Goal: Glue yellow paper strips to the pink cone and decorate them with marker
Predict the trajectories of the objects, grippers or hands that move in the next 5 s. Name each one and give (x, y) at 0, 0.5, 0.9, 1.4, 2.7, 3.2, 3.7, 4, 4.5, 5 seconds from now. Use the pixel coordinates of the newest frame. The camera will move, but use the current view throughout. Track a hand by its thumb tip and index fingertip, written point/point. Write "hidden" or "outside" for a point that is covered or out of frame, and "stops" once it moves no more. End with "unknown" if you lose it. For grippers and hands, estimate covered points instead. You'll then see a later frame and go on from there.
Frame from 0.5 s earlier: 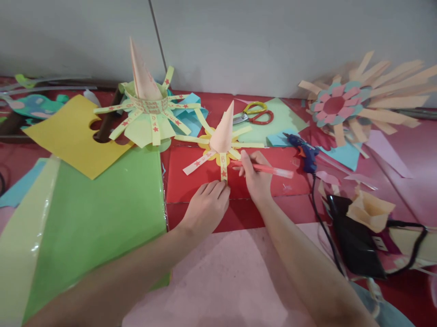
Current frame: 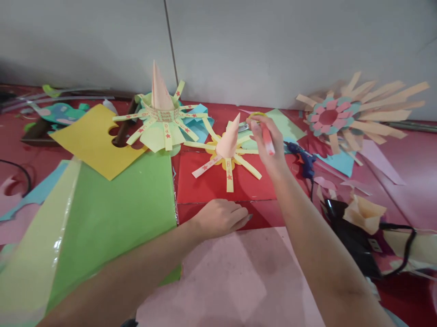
pink paper cone with yellow strips: (227, 145) (231, 141) (247, 135) (233, 145) stops
red marker pen: (267, 139) (267, 129) (304, 111) (261, 135) (252, 167) (264, 166) (260, 161) stops
left hand: (248, 215)/(239, 220) (249, 216)/(239, 220) (253, 227)/(240, 226) (252, 222)/(239, 226) (237, 199)/(235, 183) stops
right hand: (254, 123)/(249, 121) (249, 109)/(248, 116) (280, 83)/(274, 93) (245, 118)/(245, 120) (244, 155)/(242, 155) (248, 154)/(247, 163) (244, 152)/(250, 163) (242, 154)/(249, 165) (247, 154)/(253, 166) (248, 156)/(255, 167)

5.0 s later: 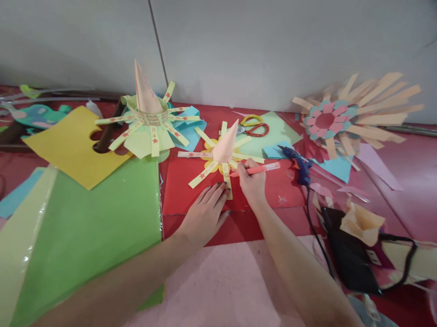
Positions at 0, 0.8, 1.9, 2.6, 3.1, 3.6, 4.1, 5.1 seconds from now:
red marker pen: (255, 170) (263, 173) (256, 179) stops
left hand: (227, 208)/(227, 191) (228, 209)/(229, 193) (227, 206)/(231, 197) stops
right hand: (240, 163)/(248, 175) (251, 160)/(248, 174) (235, 170)/(243, 183) (240, 171)/(249, 183) (238, 174)/(248, 185) (237, 173)/(246, 185) (235, 170)/(242, 183) (238, 171)/(247, 183)

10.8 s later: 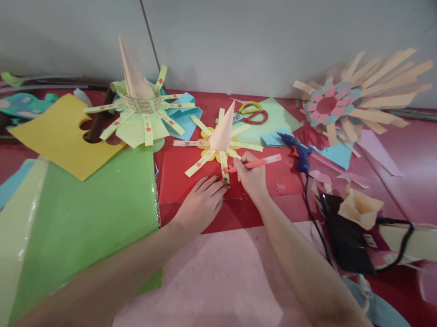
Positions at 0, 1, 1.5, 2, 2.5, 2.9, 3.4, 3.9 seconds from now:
red marker pen: (255, 164) (254, 164) (254, 165) (259, 171) (262, 126) (249, 125) (268, 134) (254, 133)
left hand: (222, 195)/(228, 187) (221, 195)/(229, 187) (221, 195)/(228, 187) (220, 194)/(228, 187) (225, 201)/(232, 197) (226, 204)/(233, 200) (234, 218)/(242, 211) (235, 212)/(239, 207)
right hand: (235, 159)/(245, 170) (235, 159)/(246, 171) (235, 157)/(243, 171) (247, 151)/(243, 150) (246, 102)/(239, 104) (228, 106)/(228, 111) (236, 102)/(238, 109) (229, 112)/(231, 119)

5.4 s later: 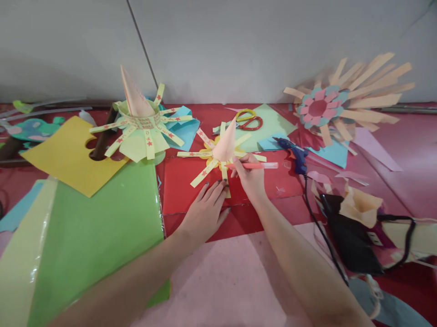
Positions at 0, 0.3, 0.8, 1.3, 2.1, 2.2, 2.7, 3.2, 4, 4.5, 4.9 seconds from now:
red marker pen: (253, 166) (250, 167) (250, 166) (257, 168) (254, 174) (254, 173) (254, 172) (253, 174) (257, 174) (254, 178) (251, 178)
right hand: (234, 158)/(240, 168) (232, 160)/(239, 170) (233, 160)/(239, 169) (238, 158)/(243, 170) (234, 164)/(241, 177) (234, 164)/(241, 177) (235, 165)/(242, 178) (234, 164)/(240, 176) (241, 162)/(241, 174) (231, 168)/(241, 182) (230, 170)/(239, 182)

